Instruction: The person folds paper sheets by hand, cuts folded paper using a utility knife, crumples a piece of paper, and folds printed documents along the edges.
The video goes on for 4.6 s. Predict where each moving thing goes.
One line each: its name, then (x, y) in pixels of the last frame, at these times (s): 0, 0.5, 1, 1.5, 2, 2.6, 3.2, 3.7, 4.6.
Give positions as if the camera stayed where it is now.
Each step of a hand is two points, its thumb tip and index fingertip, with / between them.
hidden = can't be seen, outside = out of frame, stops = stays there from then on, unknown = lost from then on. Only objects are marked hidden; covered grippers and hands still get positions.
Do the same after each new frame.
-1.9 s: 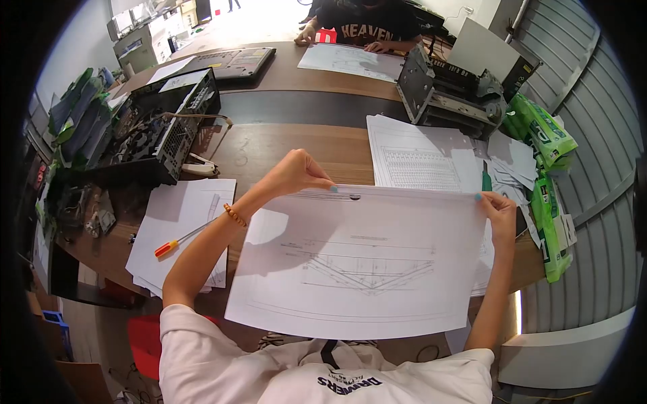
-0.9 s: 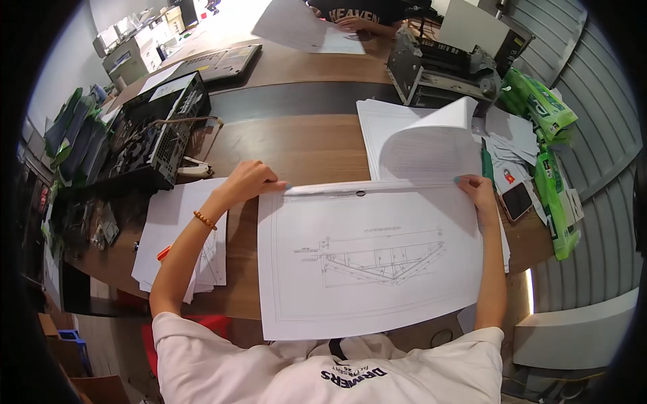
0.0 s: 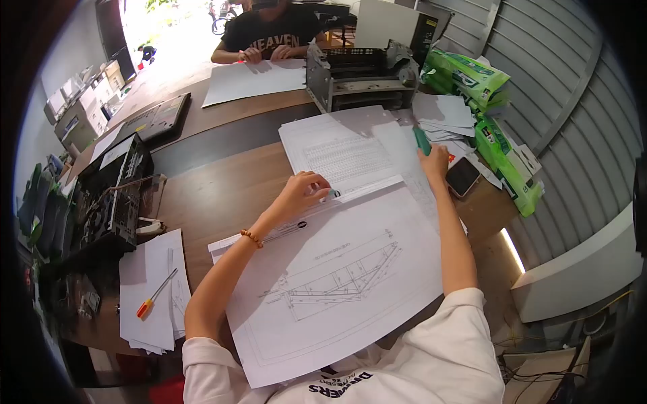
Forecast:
large white sheet with truss drawing: (332, 278) (327, 290) (278, 285) (268, 319) (257, 314) (293, 297) (298, 275) (160, 144) (241, 238)
green utility knife: (422, 139) (371, 149) stops
left hand: (327, 195)/(327, 192) (298, 223)/(294, 215) (253, 219)/(246, 221) (235, 271)/(224, 275) (208, 260)/(205, 258) (198, 270)/(190, 272) (220, 233)/(225, 215) (100, 159)/(97, 146) (228, 292)/(230, 283)
right hand: (416, 151)/(425, 150) (348, 194)/(340, 180) (271, 225)/(273, 216) (330, 234)/(337, 229) (445, 171)/(447, 170) (340, 227)/(340, 219) (326, 205)/(342, 194) (227, 92)/(218, 81) (299, 266)/(284, 257)

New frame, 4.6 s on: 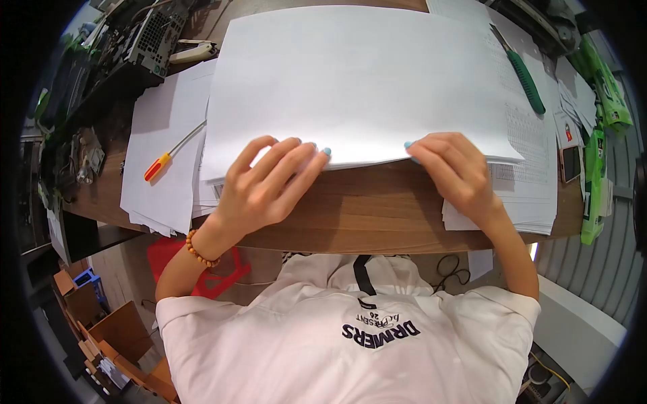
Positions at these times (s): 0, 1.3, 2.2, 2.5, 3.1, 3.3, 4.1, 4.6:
large white sheet with truss drawing: (359, 89) outside (509, 127) (522, 133) hidden (605, 121) (587, 109) (587, 109)
green utility knife: (522, 74) (522, 74) (522, 74) (522, 74) (522, 74) (522, 74) (555, 86) (553, 99)
large white sheet with printed tables: (516, 136) (516, 136) (516, 136) (516, 136) (516, 136) (516, 136) (531, 121) (510, 112)
left hand: (304, 166)/(315, 154) (351, 8)/(369, 7) (420, 139)/(442, 129) (532, 179)/(574, 188) (487, 90)/(501, 86) (467, 83)/(487, 80) (460, 59)/(450, 64) (442, 45)/(430, 43)
right hand: (424, 163)/(414, 144) (525, 125)/(538, 113) (524, 179)/(528, 164) (570, 186)/(572, 158) unknown

